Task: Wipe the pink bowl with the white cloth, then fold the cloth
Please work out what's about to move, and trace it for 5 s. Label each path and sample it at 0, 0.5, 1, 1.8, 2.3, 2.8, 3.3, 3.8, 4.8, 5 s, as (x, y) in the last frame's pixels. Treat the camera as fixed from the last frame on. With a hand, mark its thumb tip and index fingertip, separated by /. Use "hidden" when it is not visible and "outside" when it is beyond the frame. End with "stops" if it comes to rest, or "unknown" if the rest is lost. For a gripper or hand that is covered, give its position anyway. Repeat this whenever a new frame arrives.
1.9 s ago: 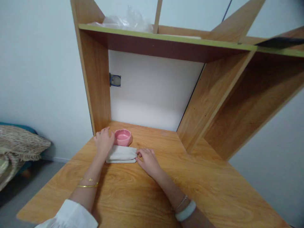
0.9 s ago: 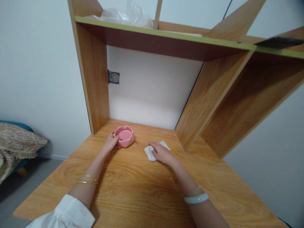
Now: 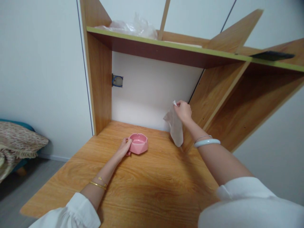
pink bowl: (138, 144) (139, 146) (139, 149) (147, 152) (148, 145) (148, 152) (151, 146) (148, 151) (147, 149) (145, 148)
white cloth: (175, 125) (158, 133) (160, 142) (164, 146) (165, 146) (164, 146) (166, 147) (163, 147) stops
left hand: (132, 139)/(132, 140) (134, 141)/(134, 142) (135, 142)/(134, 141) (146, 151)/(146, 139) (150, 154)/(143, 138) (145, 155)/(144, 140) (151, 155)/(144, 139) (146, 157)/(146, 140) (144, 152)/(142, 137) (142, 150)/(141, 136)
right hand: (175, 106)/(174, 106) (157, 126)/(157, 127) (150, 139)/(148, 140) (154, 151)/(154, 143) (152, 150)/(152, 145) (155, 149)/(157, 142) (156, 150)/(155, 147) (157, 148)/(162, 140) (156, 150)/(160, 139) (153, 150)/(158, 141)

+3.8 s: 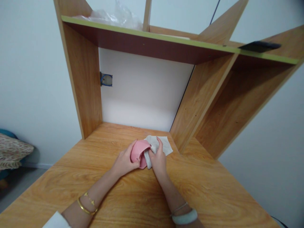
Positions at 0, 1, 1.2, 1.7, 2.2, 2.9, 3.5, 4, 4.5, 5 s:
pink bowl: (140, 153) (139, 150) (136, 150) (136, 151) (137, 151) (138, 152) (139, 149) (141, 146) (139, 154) (140, 146)
left hand: (138, 160)/(137, 141) (135, 154)/(133, 138) (133, 153)/(132, 138) (134, 153)/(133, 139) (137, 152)/(130, 135) (137, 158)/(137, 140) (135, 154)/(134, 139) (140, 154)/(134, 138) (136, 156)/(135, 142) (139, 154)/(134, 138)

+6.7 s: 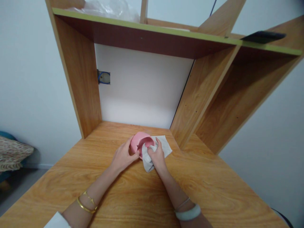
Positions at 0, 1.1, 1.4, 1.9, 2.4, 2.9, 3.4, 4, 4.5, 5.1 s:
pink bowl: (141, 143) (139, 153) (140, 147) (138, 146) (141, 145) (137, 149) (125, 143) stops
white cloth: (154, 151) (156, 149) (154, 151) (155, 150) (154, 151) (154, 150) (144, 156) (144, 156) (145, 155) (148, 155)
left hand: (139, 151)/(134, 136) (138, 155)/(138, 140) (140, 152)/(135, 135) (137, 155)/(135, 138) (140, 152)/(134, 134) (134, 149)/(133, 139) (116, 139)/(118, 147) (116, 138)/(116, 138) (119, 140)/(121, 135) (122, 173)/(130, 169)
right hand: (150, 147)/(156, 138) (148, 150)/(153, 137) (152, 147)/(157, 136) (148, 148)/(156, 136) (152, 146)/(156, 137) (150, 145)/(158, 135) (142, 149)/(145, 139) (148, 145)/(145, 143) (166, 146)/(163, 146) (171, 156)/(170, 156)

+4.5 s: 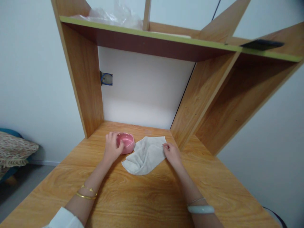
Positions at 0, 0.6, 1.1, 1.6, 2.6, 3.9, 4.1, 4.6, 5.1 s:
white cloth: (145, 155) (148, 156) (160, 167) (158, 172) (171, 194) (180, 202) (183, 207) (181, 193) (178, 183)
left hand: (121, 141)/(123, 136) (124, 172)/(131, 169) (132, 179)/(135, 183) (133, 200)/(139, 203) outside outside outside (156, 181)/(155, 180) (148, 162)/(149, 161)
right hand: (166, 147)/(163, 147) (170, 156)/(170, 156) (196, 180)/(193, 178) (185, 172)/(179, 167) (228, 210)/(226, 212) outside/(226, 209) outside (225, 196)/(217, 186) (208, 174)/(201, 167)

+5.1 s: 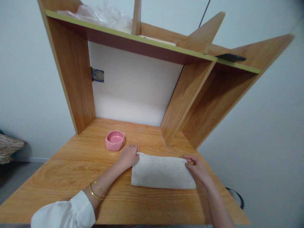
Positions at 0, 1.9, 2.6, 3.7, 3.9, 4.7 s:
pink bowl: (115, 141) (154, 140) (156, 142) (153, 142) stops
left hand: (136, 154)/(138, 154) (160, 147)/(154, 133) (164, 147)/(156, 131) (135, 180)/(139, 181) (133, 179)/(137, 181) (156, 178)/(162, 174)
right hand: (186, 163)/(182, 157) (195, 179)/(195, 176) (193, 179)/(193, 176) (192, 183)/(190, 181) (194, 182)/(192, 179) unknown

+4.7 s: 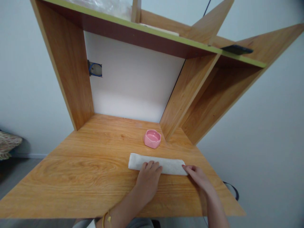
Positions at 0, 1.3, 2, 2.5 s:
white cloth: (158, 165) (143, 161) (157, 153) (153, 153)
left hand: (156, 173)/(162, 170) (127, 165)/(132, 161) (147, 163)/(148, 159) (145, 164)/(146, 160)

